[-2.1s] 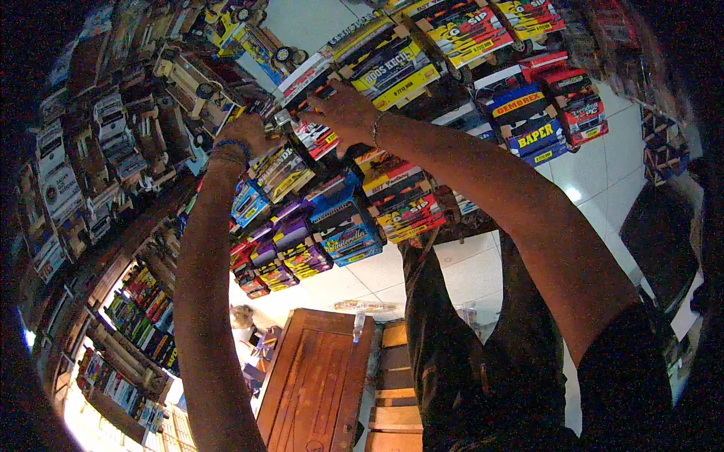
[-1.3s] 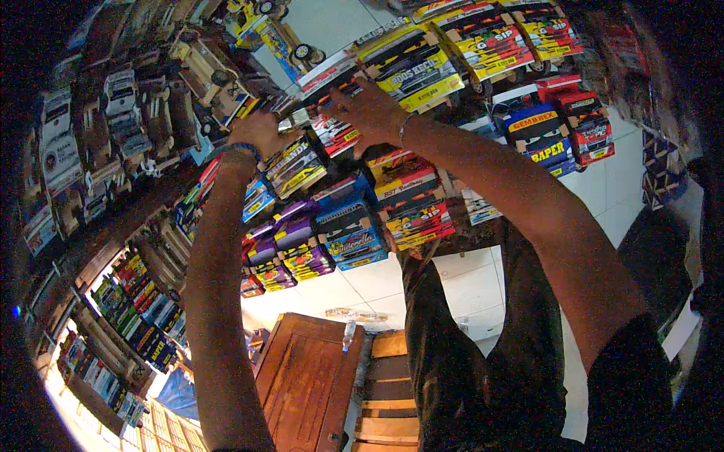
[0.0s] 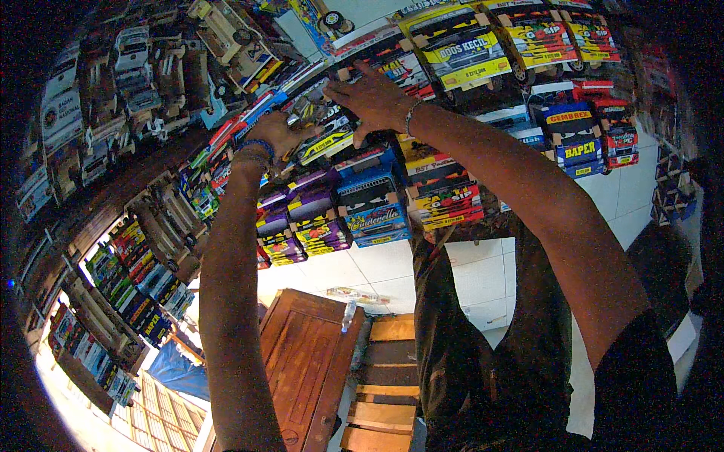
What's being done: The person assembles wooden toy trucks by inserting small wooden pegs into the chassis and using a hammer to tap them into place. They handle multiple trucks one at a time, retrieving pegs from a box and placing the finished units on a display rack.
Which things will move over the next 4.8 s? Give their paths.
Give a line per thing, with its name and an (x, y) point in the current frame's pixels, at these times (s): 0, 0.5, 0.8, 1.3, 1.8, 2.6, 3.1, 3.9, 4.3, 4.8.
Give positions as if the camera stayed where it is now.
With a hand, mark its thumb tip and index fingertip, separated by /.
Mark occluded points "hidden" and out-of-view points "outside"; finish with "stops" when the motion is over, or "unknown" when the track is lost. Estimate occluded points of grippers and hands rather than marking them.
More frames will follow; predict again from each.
metal staple gun: (301, 114) (304, 112) (305, 113) (308, 115) (307, 115) (269, 146) (271, 134) (278, 128) (257, 147) (343, 248)
left hand: (325, 132)/(284, 129) (323, 133)/(288, 115) (324, 130)/(286, 110) (324, 132)/(293, 132) (324, 129)/(289, 134) (281, 157)/(260, 150) (273, 153)/(254, 137) (274, 148)/(252, 132) (273, 157)/(251, 153) (352, 255)/(340, 249)
right hand: (362, 143)/(325, 88) (363, 142)/(324, 91) (363, 141)/(325, 91) (365, 141)/(327, 93) (364, 141)/(328, 89) (335, 157)/(298, 123) (332, 156)/(298, 125) (332, 159)/(298, 128) (334, 156)/(298, 122) (384, 240)/(361, 201)

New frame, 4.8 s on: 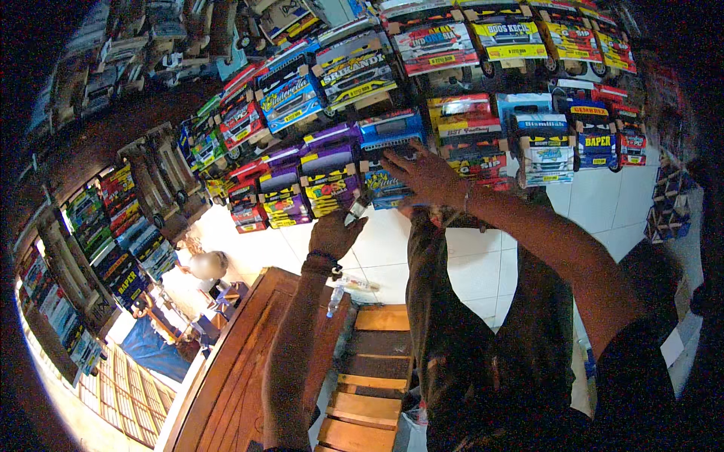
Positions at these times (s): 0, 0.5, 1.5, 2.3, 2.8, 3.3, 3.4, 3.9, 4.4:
metal staple gun: (355, 210) (350, 198) (339, 181) (342, 177) (346, 173) (346, 172) (346, 172) (343, 176) (365, 203)
left hand: (366, 217)/(351, 212) (362, 206)/(343, 204) (348, 193)/(326, 179) (339, 185)/(322, 171) (337, 177)/(325, 167) (340, 181)/(322, 168) (341, 183)/(323, 167) (338, 188)/(318, 170) (380, 210)/(358, 203)
right hand: (401, 205)/(382, 161) (394, 214)/(373, 169) (386, 211)/(368, 171) (386, 212)/(366, 172) (386, 212)/(367, 172) (387, 211)/(369, 171) (387, 211)/(369, 172) (390, 213)/(369, 170) (425, 211)/(417, 150)

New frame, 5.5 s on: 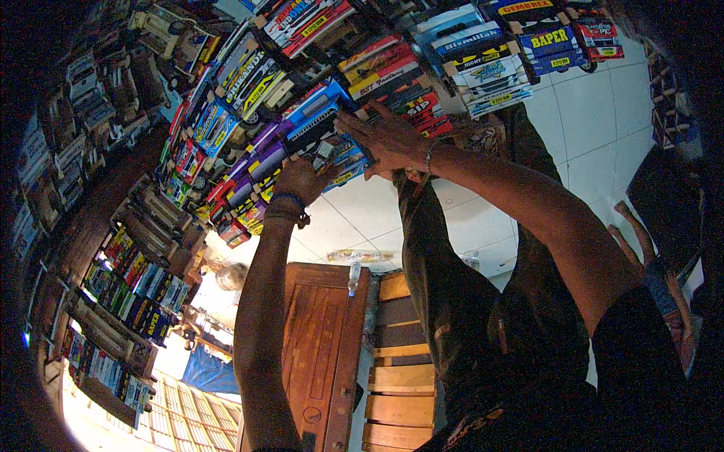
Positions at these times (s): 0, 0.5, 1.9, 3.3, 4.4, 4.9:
metal staple gun: (321, 156) (323, 151) (348, 250) (292, 193) (288, 177) (293, 173)
left hand: (333, 167)/(313, 163) (346, 166)/(315, 171) (358, 265)/(348, 260) (301, 206)/(291, 200) (297, 187)/(282, 179) (304, 184)/(287, 181)
right hand: (371, 176)/(340, 125) (370, 177)/(341, 125) (381, 173)/(368, 115) (328, 192)/(293, 146) (321, 202)/(295, 153) (321, 204)/(293, 154)

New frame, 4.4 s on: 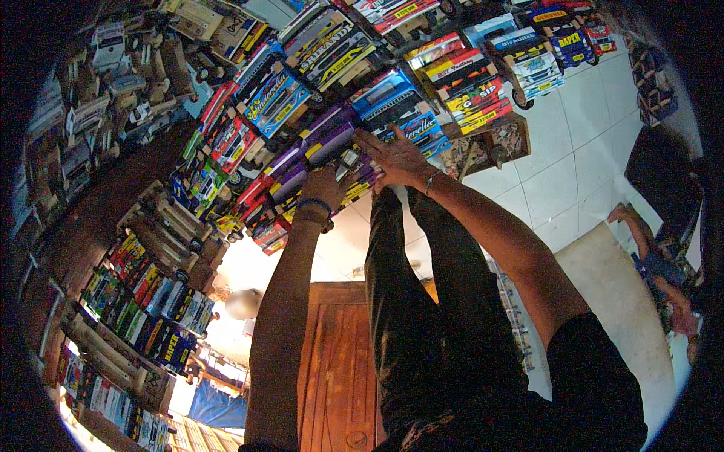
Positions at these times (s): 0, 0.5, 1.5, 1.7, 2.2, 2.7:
metal staple gun: (345, 166) (350, 163) (313, 203) (312, 194) (310, 192) (309, 184)
left hand: (359, 174)/(334, 171) (365, 172)/(339, 174) (324, 204)/(307, 198) (320, 198)/(306, 190) (314, 199)/(302, 192) (310, 196)/(296, 188)
right hand: (381, 193)/(357, 139) (381, 194)/(355, 140) (364, 203)/(330, 175) stops

